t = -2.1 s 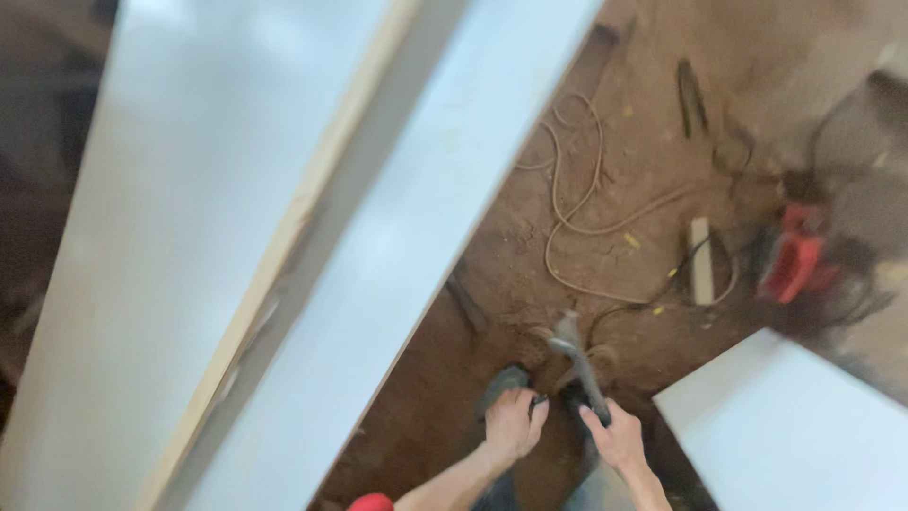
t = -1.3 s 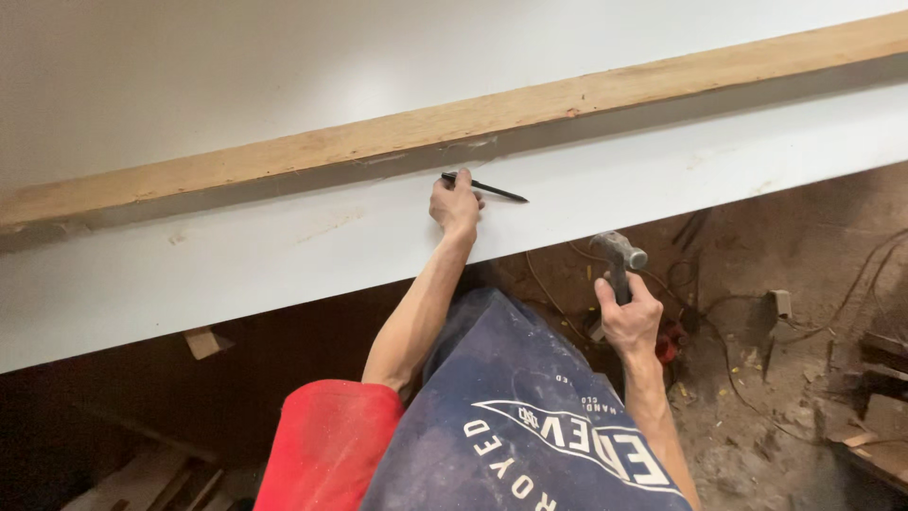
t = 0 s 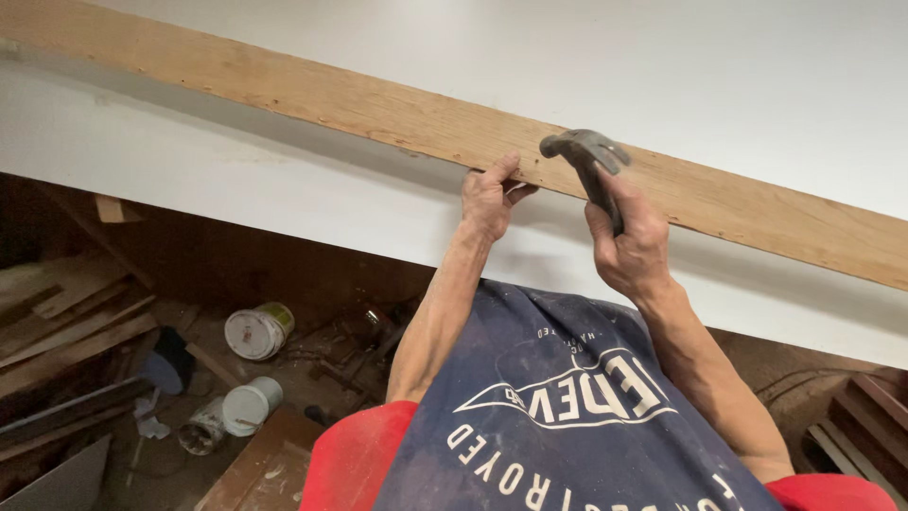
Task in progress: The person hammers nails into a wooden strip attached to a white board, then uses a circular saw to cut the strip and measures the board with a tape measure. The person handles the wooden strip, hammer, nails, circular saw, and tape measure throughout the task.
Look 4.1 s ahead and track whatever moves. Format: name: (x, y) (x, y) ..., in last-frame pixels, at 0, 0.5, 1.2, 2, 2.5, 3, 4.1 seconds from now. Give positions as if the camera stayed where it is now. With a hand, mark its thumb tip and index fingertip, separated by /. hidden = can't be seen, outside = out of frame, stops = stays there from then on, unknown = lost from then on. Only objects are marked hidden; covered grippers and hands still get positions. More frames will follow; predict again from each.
claw hammer with dark handle: (593, 177) (565, 176) (565, 183) (584, 172) (589, 180) (575, 187) (547, 192)
long wooden strip with peeling white paint on one side: (490, 142) (488, 132) (489, 131) (494, 115) (488, 130) (481, 134) (439, 96)
thin black pointed nail punch: (514, 186) (512, 181) (508, 182) (516, 163) (512, 179) hidden (475, 140)
left hand: (511, 153)/(517, 155) (503, 142)/(513, 149) (499, 143)/(516, 146) (509, 142)/(522, 149) (510, 138)/(519, 133) (508, 142)/(518, 151) (498, 134)/(517, 142)
right hand: (592, 204)/(601, 170) (572, 203)/(572, 174) (575, 215)/(577, 190) (582, 200)/(591, 177) (586, 199)/(598, 173) (576, 213)/(584, 186) (546, 217)/(553, 177)

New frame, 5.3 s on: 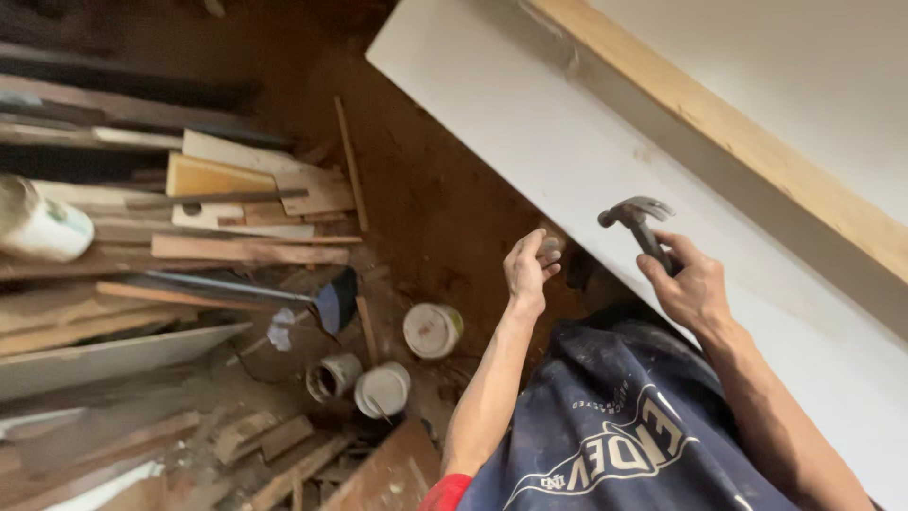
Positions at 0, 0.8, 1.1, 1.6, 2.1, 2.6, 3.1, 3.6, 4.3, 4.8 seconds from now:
claw hammer with dark handle: (648, 241) (544, 98) (480, 41) outside outside outside outside outside outside outside
long wooden strip with peeling white paint on one side: (773, 159) (651, 69) (608, 33) outside outside outside outside outside (609, 258) (567, 264)
left hand: (535, 236)/(544, 234) outside outside outside outside outside outside outside outside outside
right hand: (639, 260)/(651, 234) (527, 107)/(552, 91) (468, 38)/(493, 23) outside outside outside outside outside outside outside

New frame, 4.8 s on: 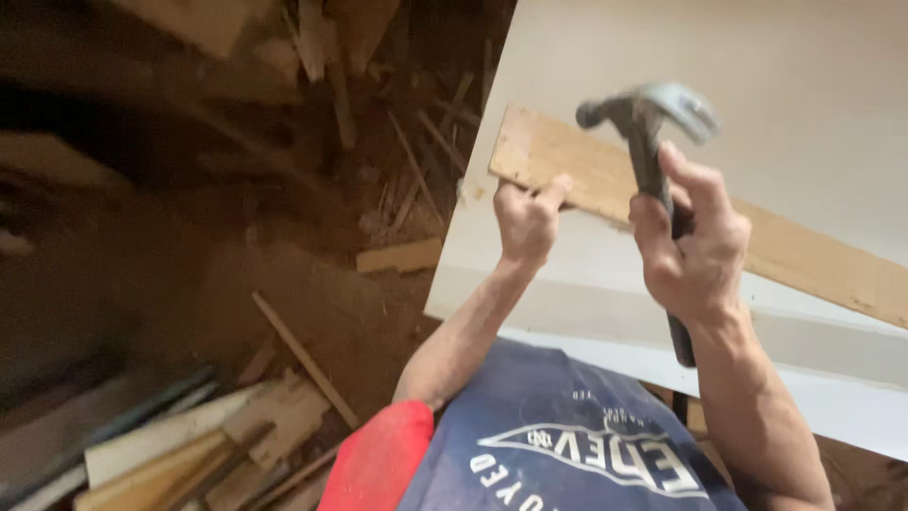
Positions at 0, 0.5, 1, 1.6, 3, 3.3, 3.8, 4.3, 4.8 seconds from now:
claw hammer with dark handle: (654, 192) (549, 247) (624, 260) outside outside outside outside outside outside
long wooden strip with peeling white paint on one side: (787, 253) (695, 139) (642, 112) (716, 74) (874, 89) (849, 99) (812, 104) (816, 116) (815, 122)
left hand: (564, 178)/(554, 162) (383, 236)/(384, 241) (337, 282)/(333, 279) (635, 216)/(610, 212) (900, 69)/(906, 56) (879, 69)/(875, 61) (876, 60)/(845, 60) (865, 64)/(843, 56) (869, 61)/(855, 45)
right hand: (646, 205)/(665, 167) (548, 268)/(547, 230) (627, 278)/(624, 248) (907, 270)/(906, 246) outside outside outside outside outside

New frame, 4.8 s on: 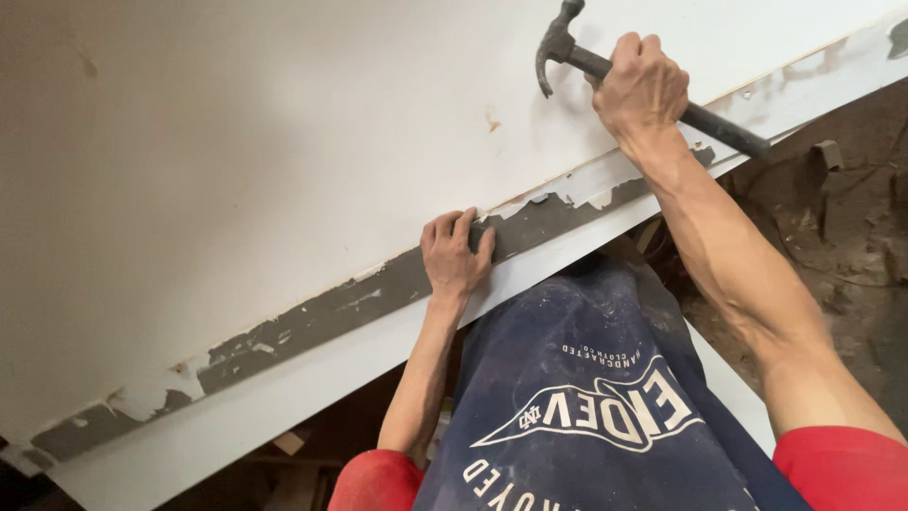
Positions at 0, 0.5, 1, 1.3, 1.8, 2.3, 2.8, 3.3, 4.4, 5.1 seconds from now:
claw hammer with dark handle: (631, 82) (879, 195) outside outside outside outside outside hidden hidden hidden
long wooden strip with peeling white paint on one side: (525, 224) (657, 130) (766, 69) (766, 69) (766, 69) (806, 64) outside outside outside (901, 66)
left hand: (489, 231)/(473, 209) (701, 180)/(707, 160) outside outside outside outside outside outside outside outside
right hand: (592, 73)/(628, 70) (813, 197)/(826, 203) outside outside outside outside outside outside unknown

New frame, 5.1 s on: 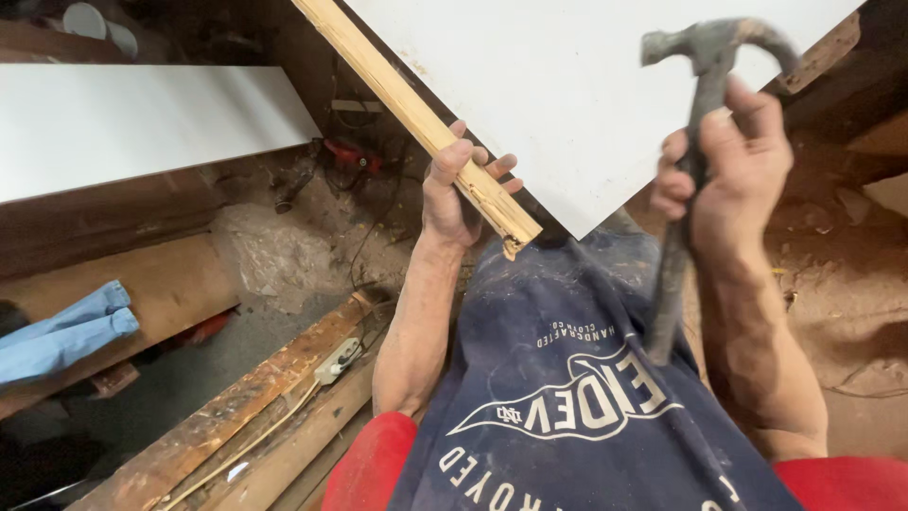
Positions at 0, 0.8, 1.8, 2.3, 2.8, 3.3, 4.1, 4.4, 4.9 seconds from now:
claw hammer with dark handle: (698, 149) (642, 202) (720, 218) (741, 20) (742, 30) stops
long wooden strip with peeling white paint on one side: (390, 88) (424, 60) outside outside outside outside outside outside outside
left hand: (460, 149)/(460, 130) (505, 121)/(496, 112) (626, 57)/(535, 87) (588, 95)/(544, 100) (552, 66)/(539, 29) (544, 77)/(528, 58) (490, 69)/(497, 51) (488, 74)/(489, 58) (452, 108)/(467, 84)
right hand: (664, 132)/(667, 95) (627, 175)/(625, 150) (700, 180)/(711, 177) (724, 47)/(754, 7) (675, 108)/(702, 91) (595, 154)/(648, 83) (577, 171)/(595, 136) (566, 176)/(576, 150) (523, 212)/(549, 167)

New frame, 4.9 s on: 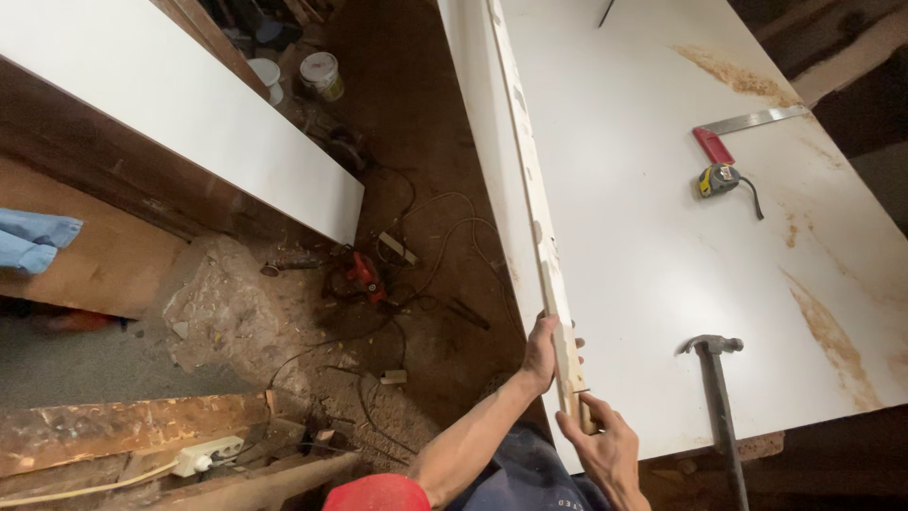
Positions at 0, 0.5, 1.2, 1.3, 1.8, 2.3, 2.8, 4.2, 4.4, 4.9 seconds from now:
long wooden strip with peeling white paint on one side: (528, 149) (450, 183) (392, 164) (390, 153) (401, 110) (369, 188) (362, 173) (398, 87) (396, 74) (421, 5)
left hand: (555, 317)/(561, 308) (446, 326)/(463, 331) (391, 338)/(354, 302) (386, 335)/(360, 301) (395, 335)/(375, 305) (372, 335)/(327, 297) (350, 330)/(313, 303) (400, 139)/(368, 125) (397, 137)/(366, 121) (405, 112)/(381, 93)
right hand: (561, 416)/(585, 396) (456, 398)/(486, 359) (389, 268)/(401, 250) (384, 264)/(397, 245) (394, 263)/(406, 242) (381, 267)/(388, 248) (386, 191)/(402, 183) (406, 59)/(408, 63) (404, 35)/(407, 36) outside

